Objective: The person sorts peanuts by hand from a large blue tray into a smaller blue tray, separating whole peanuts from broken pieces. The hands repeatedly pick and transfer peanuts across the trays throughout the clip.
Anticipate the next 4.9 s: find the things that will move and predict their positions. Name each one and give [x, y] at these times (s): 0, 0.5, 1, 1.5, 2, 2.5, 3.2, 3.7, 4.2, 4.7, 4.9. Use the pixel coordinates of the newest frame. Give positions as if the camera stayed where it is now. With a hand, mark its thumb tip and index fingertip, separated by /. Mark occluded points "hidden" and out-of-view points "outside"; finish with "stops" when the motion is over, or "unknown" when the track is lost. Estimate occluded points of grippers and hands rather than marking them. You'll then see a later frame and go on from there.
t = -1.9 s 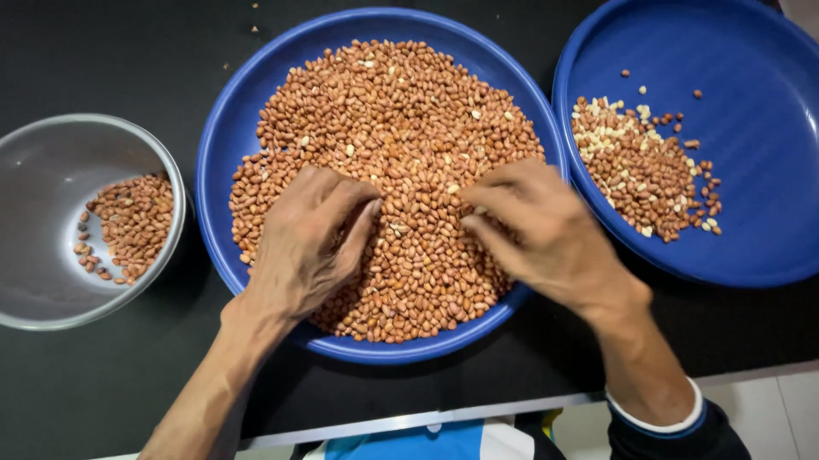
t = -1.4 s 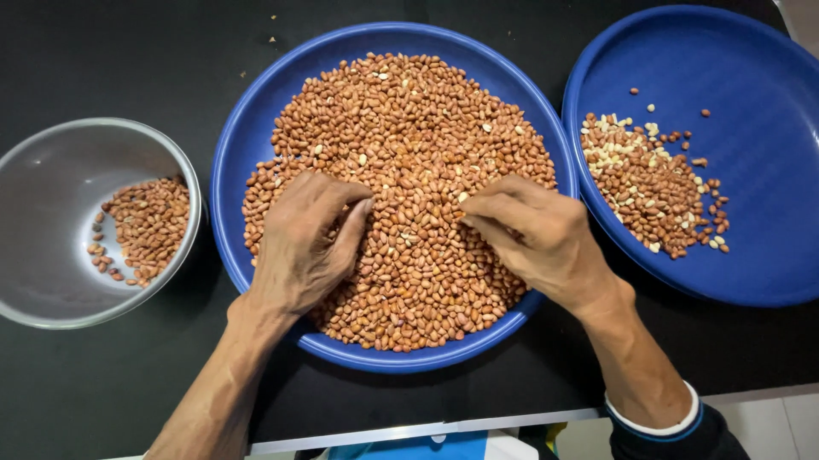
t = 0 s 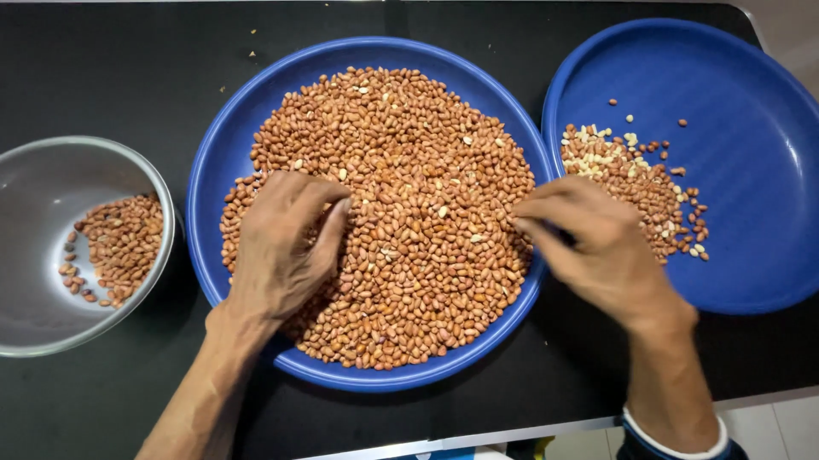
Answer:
left hand: [347, 202]/[346, 198] [336, 204]/[337, 200] [371, 230]/[371, 221] [365, 225]/[371, 222] [388, 240]/[388, 231] [432, 230]/[422, 233] [410, 223]/[417, 222] [434, 207]/[452, 211] [371, 232]/[371, 224] [68, 221]/[61, 203] [190, 220]/[191, 212]
right hand: [519, 225]/[513, 211] [440, 219]/[433, 209] [474, 213]/[463, 211] [450, 220]/[450, 212] [455, 216]/[454, 206] [470, 204]/[469, 191] [475, 202]/[468, 193] [486, 195]/[475, 186] [495, 189]/[494, 181] [649, 181]/[653, 167] [548, 209]/[552, 198]

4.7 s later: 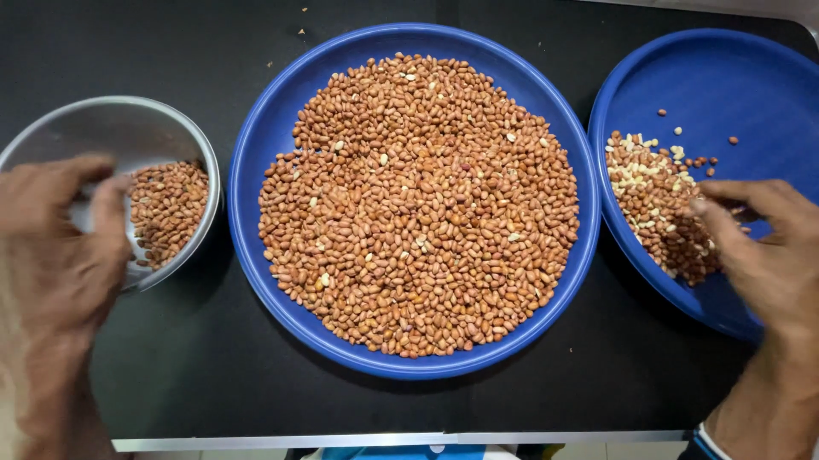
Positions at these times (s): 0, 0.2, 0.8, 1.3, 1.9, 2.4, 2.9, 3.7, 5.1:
left hand: [116, 182]/[111, 164] [235, 192]/[237, 185] [392, 234]/[395, 223] [393, 215]/[397, 205] [375, 205]/[377, 201] [425, 217]/[424, 210] [406, 264]/[408, 246] [409, 247]/[408, 244] [426, 251]/[422, 246]
right hand: [698, 198]/[704, 183] [592, 217]/[598, 205] [452, 235]/[442, 215] [473, 225]/[471, 215] [442, 234]/[442, 231] [563, 218]/[568, 201] [553, 219]/[557, 204] [550, 228]/[551, 223] [474, 275]/[478, 264]

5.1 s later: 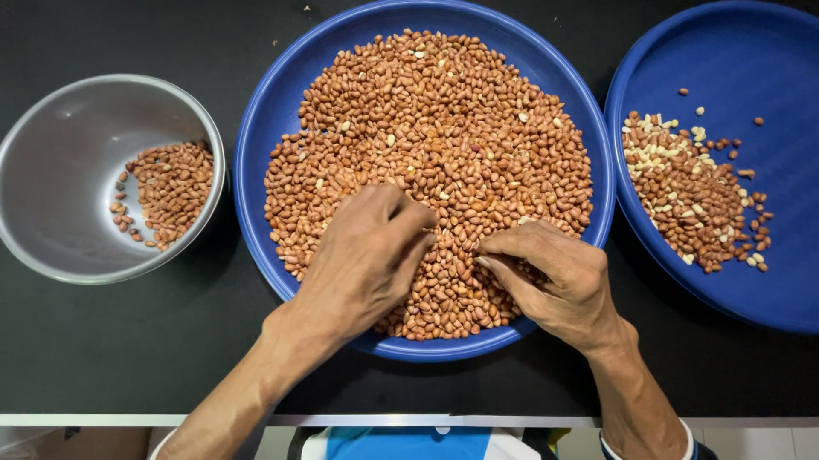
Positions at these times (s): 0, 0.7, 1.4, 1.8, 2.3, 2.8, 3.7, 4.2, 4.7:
small bunch of peanuts: hidden hidden hidden hidden hidden hidden [395, 225] [126, 142] hidden
peanut: [479, 254] [481, 252] [480, 251] [479, 252] [487, 247] [487, 244] [489, 245] [742, 192] hidden
left hand: [430, 236]/[426, 231] [380, 210]/[382, 207] [408, 213]/[402, 218] [438, 221]/[434, 219] [368, 199]/[384, 172] [458, 204]/[449, 206] [392, 211]/[402, 231] [112, 144]/[119, 143] [388, 239]/[393, 222]
right hand: [479, 261]/[483, 249] [484, 258]/[488, 244] [483, 256]/[487, 245] [481, 257]/[487, 243] [489, 253]/[496, 241] [489, 248]/[499, 237] [495, 249]/[501, 234] [751, 188]/[755, 186] [446, 288]/[439, 259]

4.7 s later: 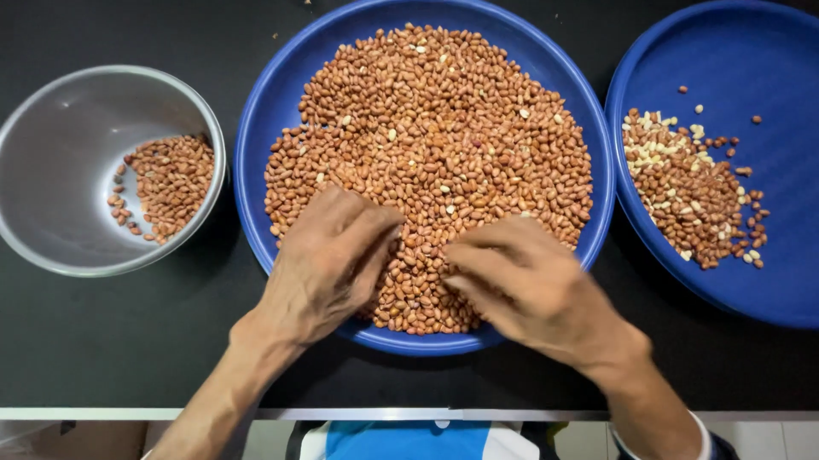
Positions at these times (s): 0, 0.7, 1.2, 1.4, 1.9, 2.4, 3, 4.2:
left hand: [395, 233]/[401, 215] [356, 202]/[363, 199] [351, 201]/[363, 197] [352, 203]/[364, 197] [356, 202]/[366, 204] stops
right hand: [452, 282]/[446, 253] [429, 236]/[424, 234] [402, 271]/[402, 275] [403, 261]/[412, 284] [668, 207]/[670, 198] [522, 273]/[525, 245] [548, 241]/[550, 237] [600, 224]/[605, 226]

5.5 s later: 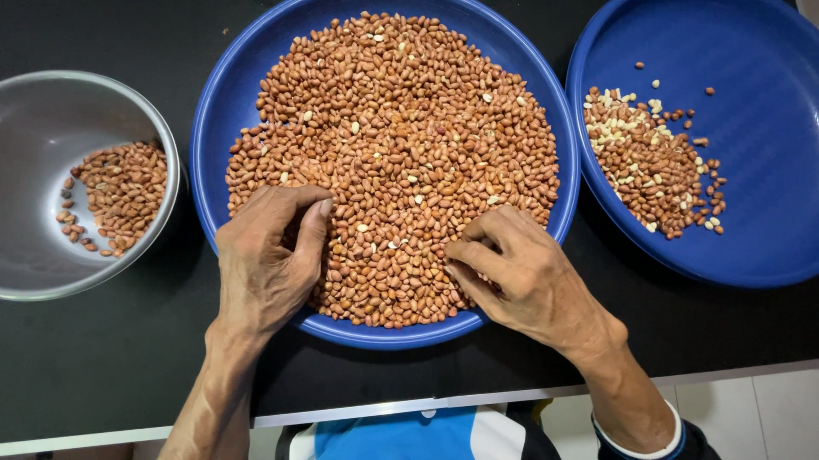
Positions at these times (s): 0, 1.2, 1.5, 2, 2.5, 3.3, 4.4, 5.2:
left hand: [319, 203]/[328, 205] [381, 242]/[385, 237] [382, 244]/[388, 237] [380, 242]/[386, 236] [378, 241]/[382, 236] [432, 274]/[431, 267] [412, 268]/[415, 255] [326, 252]/[338, 248]
right hand: [449, 260]/[450, 251] [431, 255]/[427, 251] [436, 255]/[435, 246] [407, 278]/[406, 265] [437, 261]/[432, 251] [461, 234]/[466, 225] [473, 231]/[474, 223] [552, 203]/[555, 204]

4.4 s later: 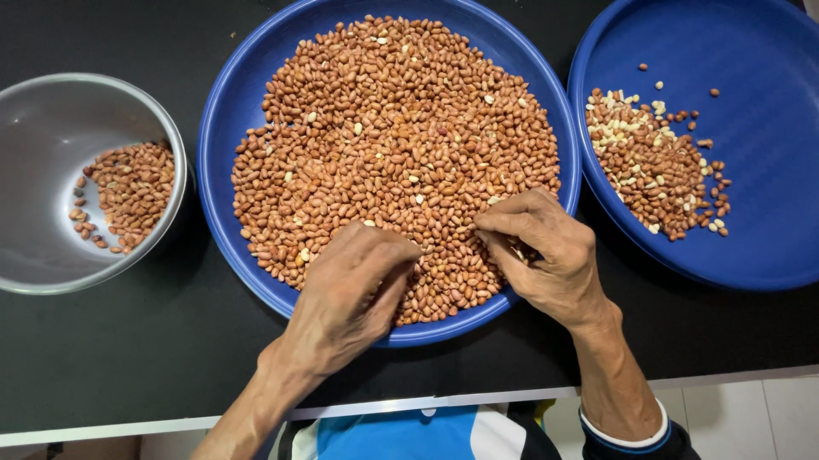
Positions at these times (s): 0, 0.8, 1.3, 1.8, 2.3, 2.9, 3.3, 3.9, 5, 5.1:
peanut: hidden hidden hidden hidden hidden [431, 182] [454, 179] [556, 126] hidden hidden
left hand: [415, 266]/[419, 253] [331, 249]/[343, 245] [157, 174]/[157, 154] [399, 171]/[401, 158] [391, 148]/[396, 137] [386, 149]/[389, 143] [393, 160]/[396, 150] [373, 144]/[377, 135] [305, 84]/[304, 90] [310, 57]/[305, 61]
right hand: [477, 230]/[478, 221] [556, 202]/[559, 203] [605, 189]/[613, 174] [502, 184]/[498, 166] [447, 183]/[439, 158] [435, 182]/[432, 174] [464, 177]/[462, 163] [559, 119]/[570, 108] [498, 76]/[490, 63] [470, 59]/[461, 45]

